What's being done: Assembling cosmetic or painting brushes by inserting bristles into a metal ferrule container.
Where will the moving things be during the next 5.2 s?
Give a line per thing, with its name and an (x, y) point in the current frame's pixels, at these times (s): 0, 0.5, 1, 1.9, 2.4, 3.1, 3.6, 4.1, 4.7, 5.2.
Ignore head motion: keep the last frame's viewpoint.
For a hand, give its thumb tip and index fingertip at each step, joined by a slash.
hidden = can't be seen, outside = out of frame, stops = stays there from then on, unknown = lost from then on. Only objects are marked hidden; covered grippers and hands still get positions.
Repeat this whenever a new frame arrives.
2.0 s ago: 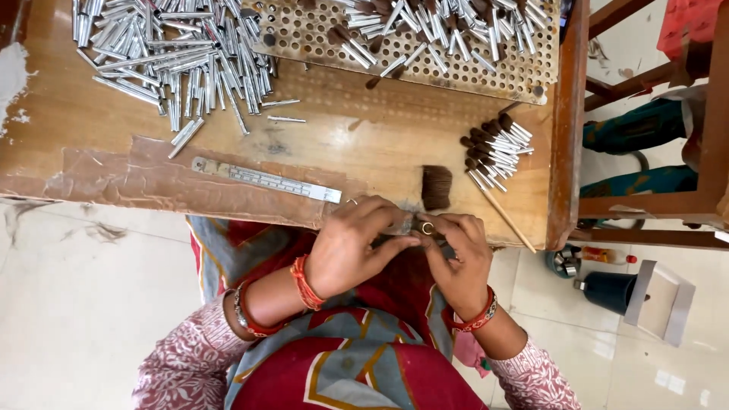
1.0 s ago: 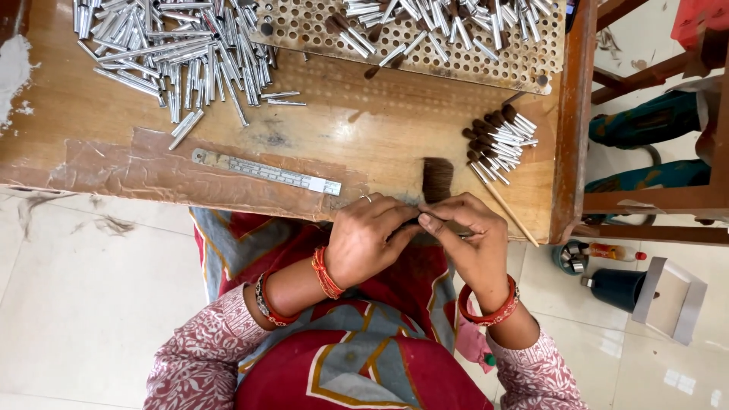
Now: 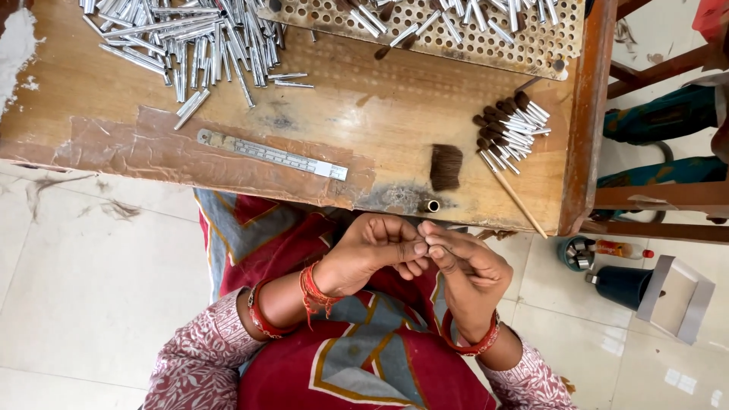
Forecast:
silver metal ferrule: hidden hidden hidden (312, 101) (326, 275) (310, 207) (301, 169) (362, 211) (413, 246) (424, 251)
small tuft of brown bristles: (426, 244) (418, 253) (419, 254) hidden hidden hidden hidden hidden (435, 251) (434, 258)
left hand: (417, 245)/(424, 249) (412, 250)/(414, 251) (415, 253)/(414, 255) (296, 112)/(290, 95) (289, 261)/(284, 253) outside (290, 191)/(289, 185) outside (408, 245)/(413, 233) (413, 238)/(416, 236)
right hand: (440, 248)/(438, 237) (420, 267)/(423, 233) (432, 263)/(428, 247) (439, 254)/(440, 242) (450, 243)/(446, 233) unknown

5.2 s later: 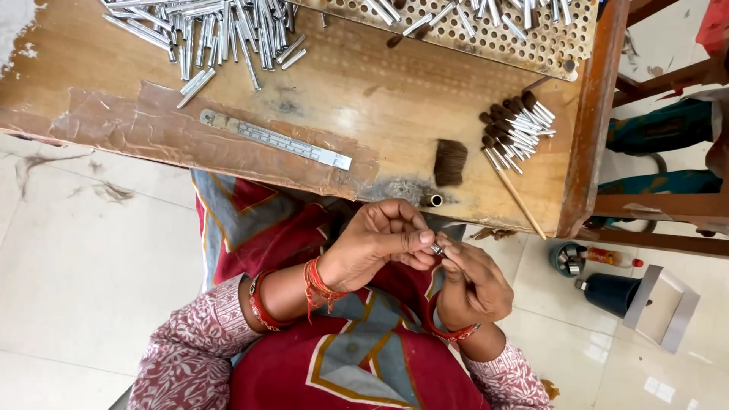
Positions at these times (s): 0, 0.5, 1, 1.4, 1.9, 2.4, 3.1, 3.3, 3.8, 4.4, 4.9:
thin wooden stick: (516, 196) (516, 196) (516, 196) (516, 196) (516, 196) (516, 196) (516, 196) (516, 196) (496, 181) (467, 242) (477, 239)
silver metal ferrule: (432, 246) (429, 251) (432, 240) (436, 246) (427, 243) (430, 245) (433, 240) (433, 240) (406, 200) (417, 195) (420, 184)
left hand: (422, 233)/(424, 231) (419, 236)/(421, 233) (422, 233)/(420, 229) (425, 238)/(426, 233) (414, 236)/(414, 229) (417, 240)/(417, 233) (415, 235)/(416, 229) (415, 238)/(414, 233) (403, 205)/(409, 197) (412, 199)/(416, 190) (420, 203)/(423, 191)
right hand: (450, 253)/(450, 246) (442, 255)/(447, 249) (441, 252)/(448, 237) (442, 257)/(449, 239) (432, 259)/(460, 214) (445, 260)/(451, 237) (427, 269)/(453, 236) (429, 266)/(455, 233) (501, 207)/(506, 186) (461, 247)/(465, 230) (471, 240)/(474, 222)

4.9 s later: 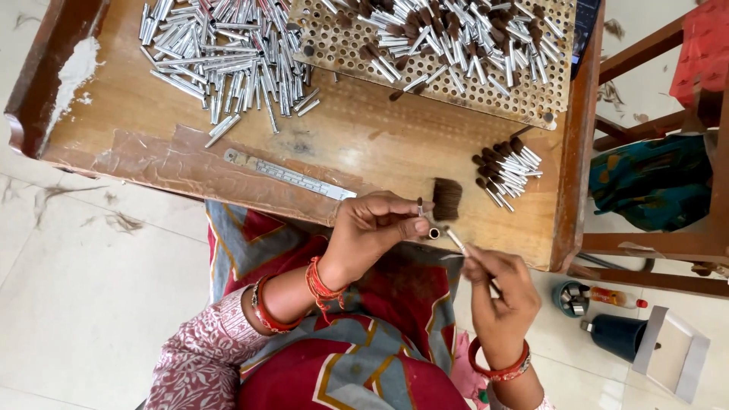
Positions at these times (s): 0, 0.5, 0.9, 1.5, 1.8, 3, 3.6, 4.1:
steel ruler: (290, 177) (290, 177) (290, 177) (290, 177) (290, 177) (328, 195) (303, 180) (312, 180)
thin wooden stick: (474, 261) (512, 215) stops
silver metal ferrule: (420, 210) (439, 245) (432, 247) (430, 246) (432, 244) (395, 241) (469, 207) hidden
small tuft of brown bristles: hidden hidden hidden hidden (438, 236) (385, 234) (460, 198) hidden
left hand: (420, 227)/(424, 216) (433, 256)/(430, 243) (427, 262)/(425, 250) (423, 260)/(414, 232) (375, 250)/(384, 237) (354, 246)/(363, 213) (350, 215)/(348, 185) (444, 191)/(451, 176)
right hand: (470, 263)/(472, 246) (449, 253)/(453, 236) (437, 253)/(440, 245) (434, 257)/(437, 249) (431, 258)/(431, 252) (400, 252)/(399, 236) (472, 224)/(475, 207) (479, 247)/(458, 226)

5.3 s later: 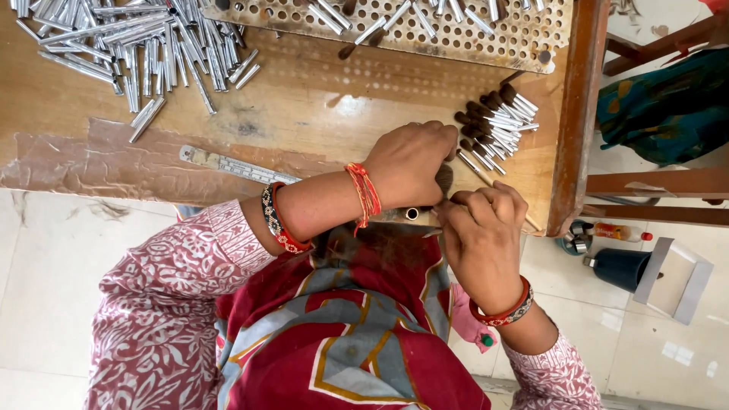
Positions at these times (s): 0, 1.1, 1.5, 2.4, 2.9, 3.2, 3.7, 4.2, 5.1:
small brass cup mould: (411, 213) (411, 213) (411, 213) (426, 218) (426, 222) (424, 226) (434, 236) (430, 227) (421, 212)
small tuft of brown bristles: hidden (418, 243) (424, 252) (430, 219) (428, 222) (426, 225) (440, 232) (435, 222) (423, 211)
left hand: (432, 191)/(442, 156) (412, 252)/(415, 239) (419, 252)/(417, 254) (416, 226)/(420, 209) (413, 231)/(423, 206) (412, 236)/(421, 191) (420, 248)/(428, 197) (166, 121)/(166, 122) (298, 141)/(290, 118)
right hand: (446, 219)/(441, 208) (429, 253)/(430, 241) (421, 264)/(430, 239) (444, 223)/(444, 215) (428, 233)/(437, 204) (427, 246)/(433, 216) (435, 236)/(437, 220) (427, 229)/(435, 212) (420, 221)/(426, 205)

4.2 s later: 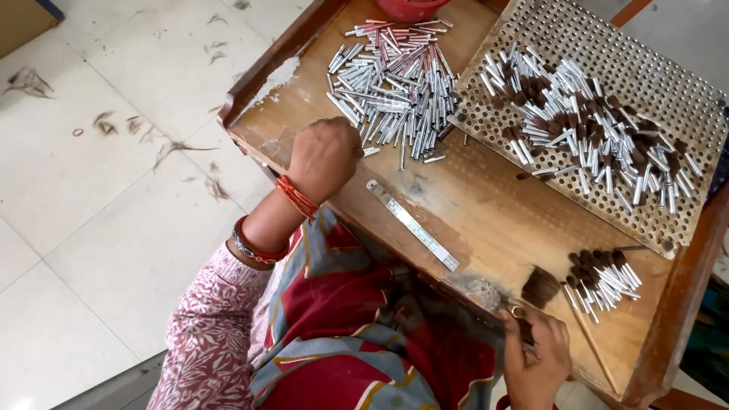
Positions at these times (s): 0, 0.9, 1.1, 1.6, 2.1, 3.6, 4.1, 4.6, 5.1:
small brass cup mould: (516, 312) (513, 296) (513, 299) (511, 301) (508, 297) (519, 295) stops
small tuft of brown bristles: (517, 312) (512, 297) (511, 300) (508, 302) (506, 298) (495, 316) (482, 327) (477, 326) hidden
left hand: (352, 149)/(351, 150) (443, 199)/(447, 182) (486, 279)/(487, 258) (503, 313)/(505, 286) (497, 304)/(501, 290) (486, 318)/(490, 325) (456, 311)/(459, 313) (457, 321)/(464, 322) (455, 255)/(453, 251)
right hand: (507, 315)/(520, 304) (505, 305)/(517, 293) (503, 307)/(513, 292) (505, 317)/(511, 296) (500, 319)/(512, 295) (505, 326)/(505, 315) (498, 344)/(508, 318) (497, 353)/(501, 334) (516, 354)/(519, 341)

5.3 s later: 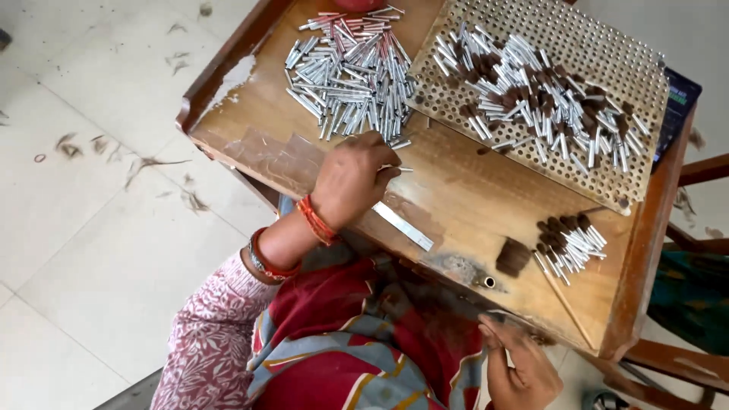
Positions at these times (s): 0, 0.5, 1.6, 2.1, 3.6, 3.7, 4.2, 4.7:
silver metal ferrule: (400, 169) (448, 224) (472, 304) (466, 299) (472, 295) stops
left hand: (397, 175)/(394, 170) (439, 228)/(457, 209) (462, 291)/(464, 290) (458, 289)/(458, 288) (465, 294)/(466, 285) (466, 296)/(467, 287) (465, 295)/(466, 290) (460, 292)/(461, 286)
right hand: (485, 326)/(490, 315) (493, 309)/(488, 299) (485, 314)/(489, 307) (478, 307)/(485, 298) (484, 324)/(498, 297) (488, 322)/(494, 300) (482, 326)/(500, 303) (469, 313)/(486, 291)

